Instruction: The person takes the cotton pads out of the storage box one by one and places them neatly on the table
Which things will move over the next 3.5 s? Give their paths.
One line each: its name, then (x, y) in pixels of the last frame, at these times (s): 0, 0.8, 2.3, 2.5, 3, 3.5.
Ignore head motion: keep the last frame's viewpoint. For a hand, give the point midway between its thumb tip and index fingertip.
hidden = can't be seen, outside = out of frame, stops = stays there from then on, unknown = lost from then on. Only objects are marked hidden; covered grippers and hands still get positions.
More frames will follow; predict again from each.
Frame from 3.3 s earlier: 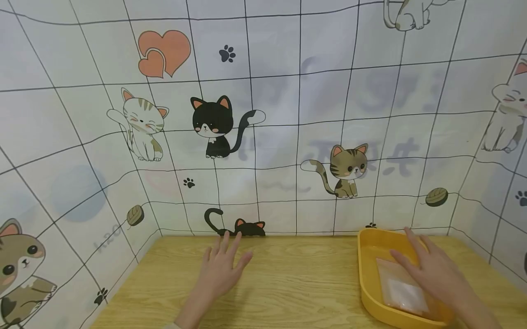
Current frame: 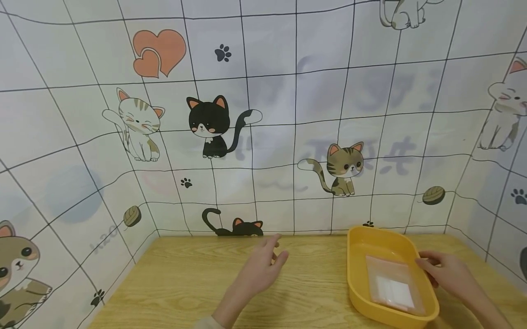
left hand: (289, 242) (309, 245) (337, 248) (341, 248) (349, 249) (360, 250)

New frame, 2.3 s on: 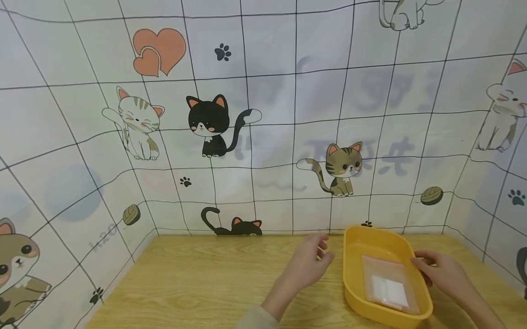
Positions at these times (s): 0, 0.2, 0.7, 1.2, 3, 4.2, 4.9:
left hand: (335, 247) (339, 248) (347, 248) (358, 249) (377, 264) (376, 268) (379, 275)

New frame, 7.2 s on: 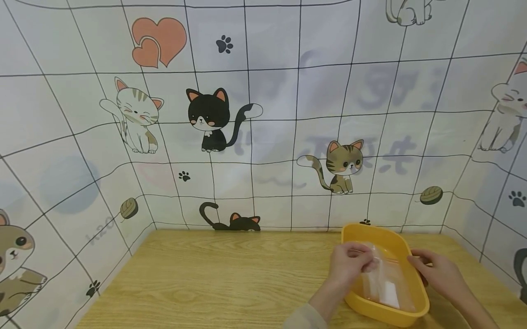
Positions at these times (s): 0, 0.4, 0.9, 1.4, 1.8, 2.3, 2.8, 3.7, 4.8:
cotton pad in clear bag: (377, 271) (369, 267) (359, 256) (350, 248) (343, 243) (331, 240) (320, 242) (314, 253) (315, 257)
left hand: (376, 254) (368, 248) (356, 238) (347, 232) (339, 226) (328, 224) (318, 228) (313, 241) (304, 250)

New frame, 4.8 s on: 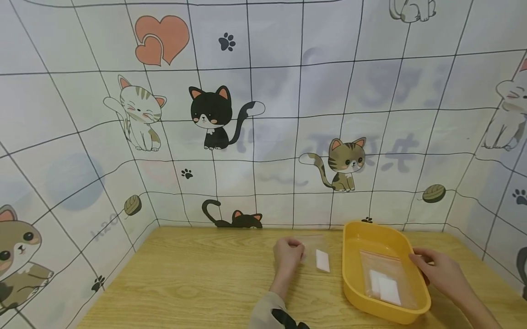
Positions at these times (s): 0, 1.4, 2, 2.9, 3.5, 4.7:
left hand: (306, 247) (301, 251) (298, 247) (302, 239) (317, 230) (358, 240)

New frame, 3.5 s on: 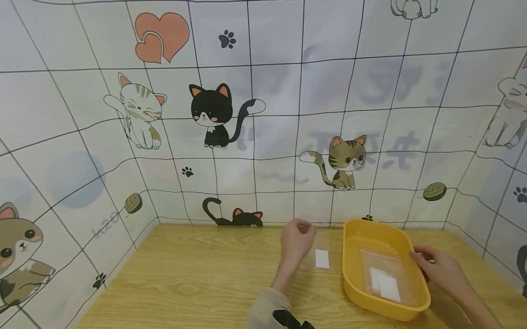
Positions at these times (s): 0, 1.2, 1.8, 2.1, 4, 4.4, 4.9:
left hand: (317, 228) (358, 238) (378, 257) (380, 261) (375, 269) (380, 263) (379, 260)

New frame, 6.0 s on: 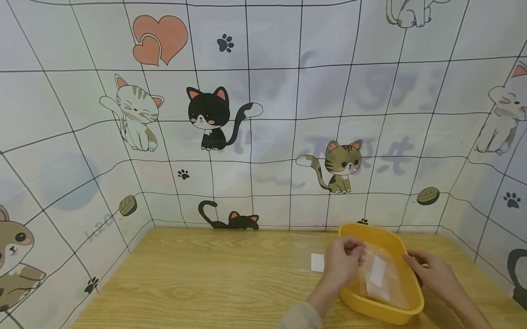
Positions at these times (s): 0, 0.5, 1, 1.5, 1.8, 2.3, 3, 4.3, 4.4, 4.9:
cotton pad in clear bag: (377, 269) (372, 265) (369, 263) (363, 259) (356, 254) (346, 245) (322, 238) (302, 238) (298, 238) (293, 243)
left hand: (369, 249) (363, 247) (360, 244) (354, 239) (347, 235) (336, 227) (316, 220) (294, 223) (292, 224) (286, 228)

